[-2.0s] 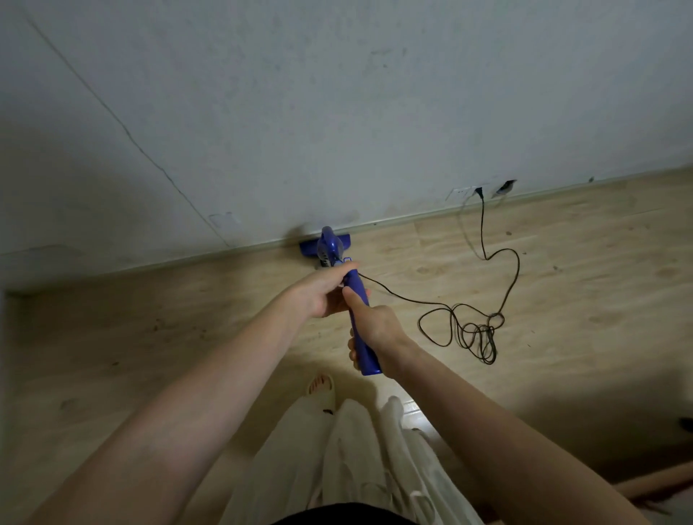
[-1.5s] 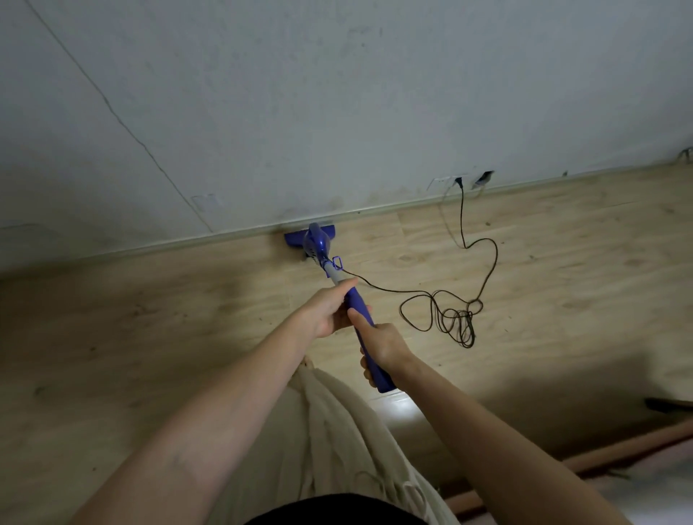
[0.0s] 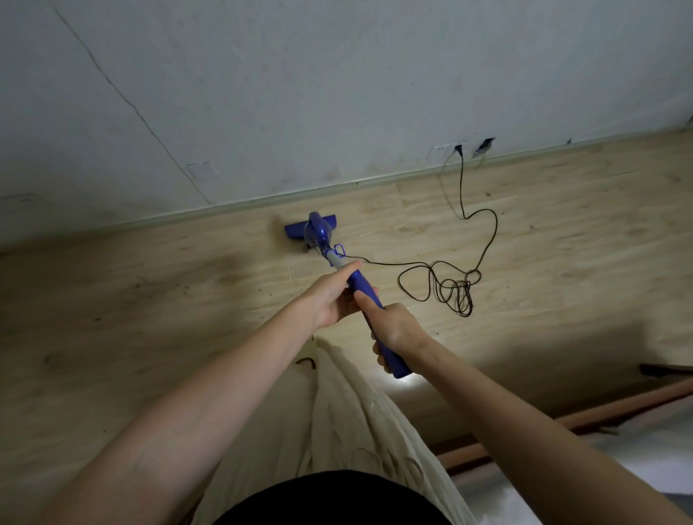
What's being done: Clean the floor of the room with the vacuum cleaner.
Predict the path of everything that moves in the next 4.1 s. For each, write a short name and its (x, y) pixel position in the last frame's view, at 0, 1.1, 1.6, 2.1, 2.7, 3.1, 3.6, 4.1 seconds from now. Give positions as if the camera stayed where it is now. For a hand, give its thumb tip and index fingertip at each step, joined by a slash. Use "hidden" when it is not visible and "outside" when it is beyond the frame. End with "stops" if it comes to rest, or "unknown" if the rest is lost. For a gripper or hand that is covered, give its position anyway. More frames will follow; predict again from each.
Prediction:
blue corded stick vacuum cleaner: (336, 260) (318, 213) (313, 205) (323, 180) (361, 166) (385, 163) (386, 171) (360, 183)
left hand: (367, 263)/(366, 282) (347, 216)/(344, 233) (339, 213)/(335, 230) (365, 189)/(362, 202) (390, 175)/(389, 194) (409, 177)/(407, 195) (407, 178)/(403, 194) (373, 192)/(375, 207)
right hand: (356, 291)/(369, 327) (332, 238)/(342, 272) (322, 229)/(328, 264) (354, 199)/(360, 235) (380, 182)/(386, 214) (408, 181)/(414, 202) (405, 191)/(407, 210) (364, 213)/(383, 231)

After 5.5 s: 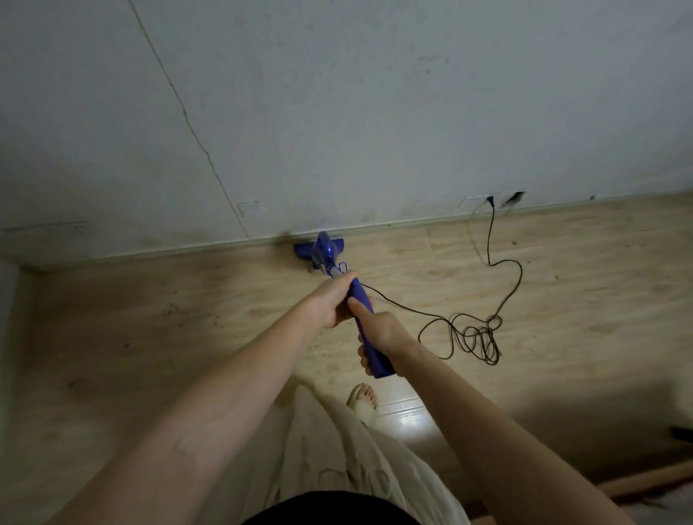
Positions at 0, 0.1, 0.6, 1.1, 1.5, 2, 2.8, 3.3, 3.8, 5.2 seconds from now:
blue corded stick vacuum cleaner: (335, 271) (337, 276) (338, 271) (341, 271) (340, 270) (340, 273) (342, 263) (354, 262) (338, 270) (196, 288)
left hand: (365, 273)/(363, 288) (366, 280)/(364, 295) (367, 273)/(367, 288) (367, 275)/(366, 294) (369, 272)/(366, 288) (362, 276)/(359, 293) (364, 267)/(361, 286) (378, 266)/(375, 283) (354, 281)/(353, 294) (230, 289)/(230, 307)
right hand: (348, 298)/(357, 332) (351, 303)/(359, 337) (354, 297)/(363, 329) (353, 301)/(360, 332) (356, 297)/(365, 327) (348, 303)/(355, 334) (350, 293)/(358, 323) (369, 290)/(381, 320) (335, 311)/(351, 332) (189, 321)/(202, 351)

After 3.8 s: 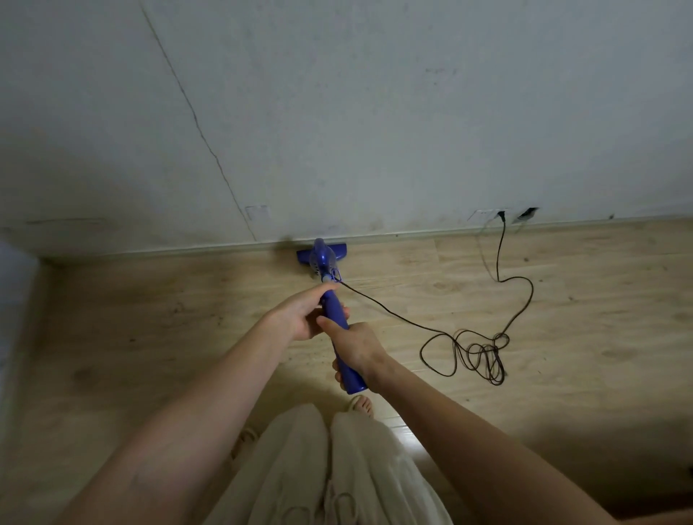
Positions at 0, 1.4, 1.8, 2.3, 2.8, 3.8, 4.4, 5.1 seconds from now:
blue corded stick vacuum cleaner: (327, 277) (186, 287) (173, 305) (197, 294) (195, 357) (185, 311) (163, 349) (176, 324)
left hand: (344, 289)/(342, 303) (220, 291)/(220, 308) (217, 315)/(223, 331) (228, 299)/(231, 317) (240, 365)/(242, 376) (220, 322)/(218, 340) (211, 347)/(208, 366) (208, 329)/(209, 345)
right hand: (319, 318)/(334, 341) (175, 319)/(185, 350) (166, 347)/(180, 375) (189, 329)/(198, 364) (201, 406)/(210, 447) (180, 352)/(185, 388) (163, 383)/(170, 423) (169, 362)/(174, 402)

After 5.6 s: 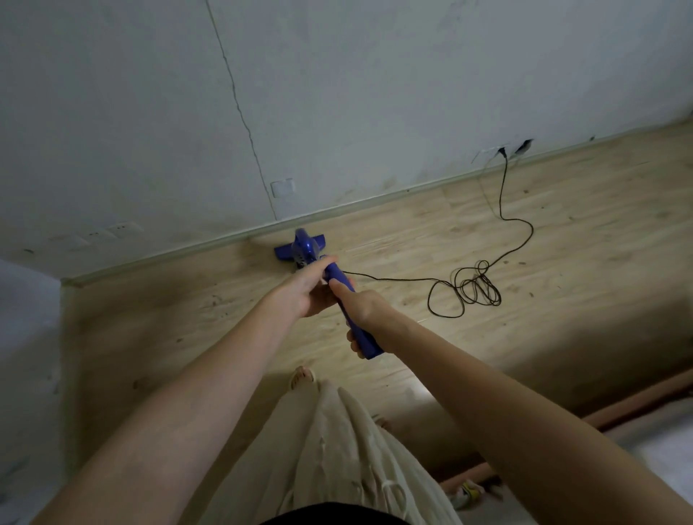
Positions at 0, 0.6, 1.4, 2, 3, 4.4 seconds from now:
blue corded stick vacuum cleaner: (312, 259) (312, 249) (310, 262) (305, 258) (303, 298) (154, 259)
left hand: (346, 259)/(344, 274) (338, 253)/(335, 270) (343, 259)/(341, 277) (339, 263)/(339, 279) (349, 270)/(356, 283) (188, 260)/(195, 278)
right hand: (333, 280)/(343, 308) (325, 276)/(335, 309) (330, 283)/(339, 318) (322, 295)/(343, 323) (352, 300)/(388, 321) (142, 286)/(163, 320)

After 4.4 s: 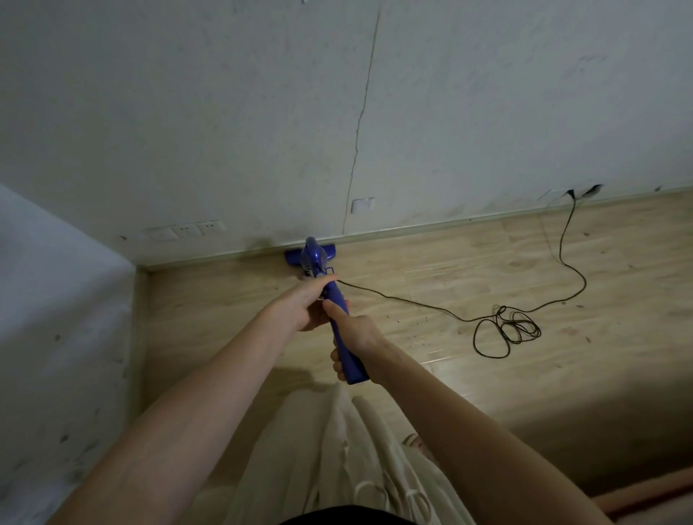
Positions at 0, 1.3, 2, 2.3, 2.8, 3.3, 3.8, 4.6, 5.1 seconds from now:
blue corded stick vacuum cleaner: (322, 274) (357, 320) (360, 324) (384, 354) (358, 325) (346, 316) (370, 338) (341, 323) (317, 338)
left hand: (347, 278)/(342, 295) (381, 320)/(380, 340) (388, 326)/(385, 343) (419, 346)/(418, 365) (379, 327)/(376, 341) (367, 327)/(363, 333) (401, 341)/(397, 353) (374, 317)/(370, 332) (348, 324)/(347, 337)
right hand: (325, 302)/(331, 335) (367, 354)/(376, 386) (379, 360)/(388, 393) (418, 382)/(432, 420) (368, 362)/(374, 397) (352, 355)/(357, 391) (396, 374)/(408, 412) (362, 358)/(379, 388) (347, 367)/(371, 393)

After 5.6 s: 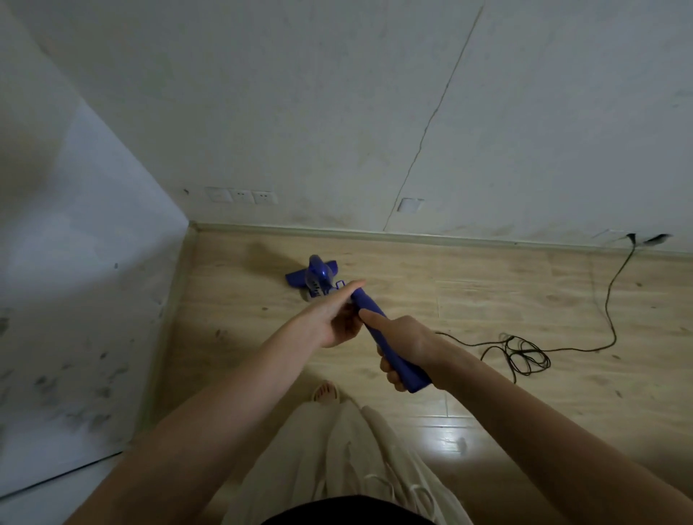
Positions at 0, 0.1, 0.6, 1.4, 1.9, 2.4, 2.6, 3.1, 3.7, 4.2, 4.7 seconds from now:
blue corded stick vacuum cleaner: (330, 289) (330, 286) (319, 315) (221, 243) (205, 275) (221, 305) (223, 287) (215, 256) (213, 311) (223, 277) (221, 290)
left hand: (371, 283)/(366, 301) (374, 281)/(368, 298) (352, 311)/(348, 328) (246, 257)/(242, 274) (252, 286)/(245, 305) (259, 314)/(260, 330) (257, 299)/(253, 315) (246, 269)/(242, 283) (255, 320)/(256, 337) (255, 285)/(247, 301) (250, 301)/(248, 319)
right hand: (362, 311)/(376, 348) (364, 309)/(376, 347) (342, 350)/(353, 378) (199, 272)/(194, 302) (208, 308)/(211, 347) (212, 343)/(217, 374) (214, 324)/(215, 355) (204, 289)/(206, 322) (209, 349)/(214, 385) (217, 308)/(224, 342) (207, 323)/(210, 352)

